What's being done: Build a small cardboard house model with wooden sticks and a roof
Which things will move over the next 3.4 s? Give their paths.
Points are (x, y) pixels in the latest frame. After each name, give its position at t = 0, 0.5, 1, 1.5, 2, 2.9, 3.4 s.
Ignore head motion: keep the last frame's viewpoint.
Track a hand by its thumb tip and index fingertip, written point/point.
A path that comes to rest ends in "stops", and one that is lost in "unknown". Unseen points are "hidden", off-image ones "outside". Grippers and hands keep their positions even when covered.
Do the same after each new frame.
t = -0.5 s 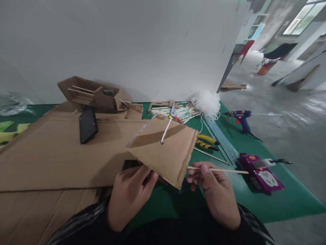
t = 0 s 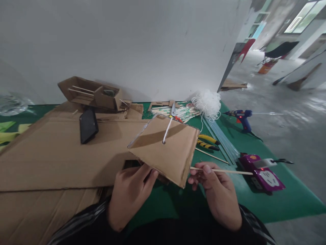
thin wooden stick: (217, 171) (218, 171) (217, 172) (216, 169) (204, 177) (198, 177) (198, 177)
left hand: (151, 169)/(152, 180) (151, 169)/(149, 183) (151, 170)/(149, 185) (151, 170)/(153, 176) (151, 195)/(155, 194) (156, 200)/(157, 194) (151, 199)/(151, 193)
right hand: (204, 166)/(195, 167) (208, 166)/(200, 167) (203, 167)/(196, 168) (206, 165)/(197, 167) (205, 169)/(199, 177) (200, 173)/(191, 178) (199, 172)/(191, 176)

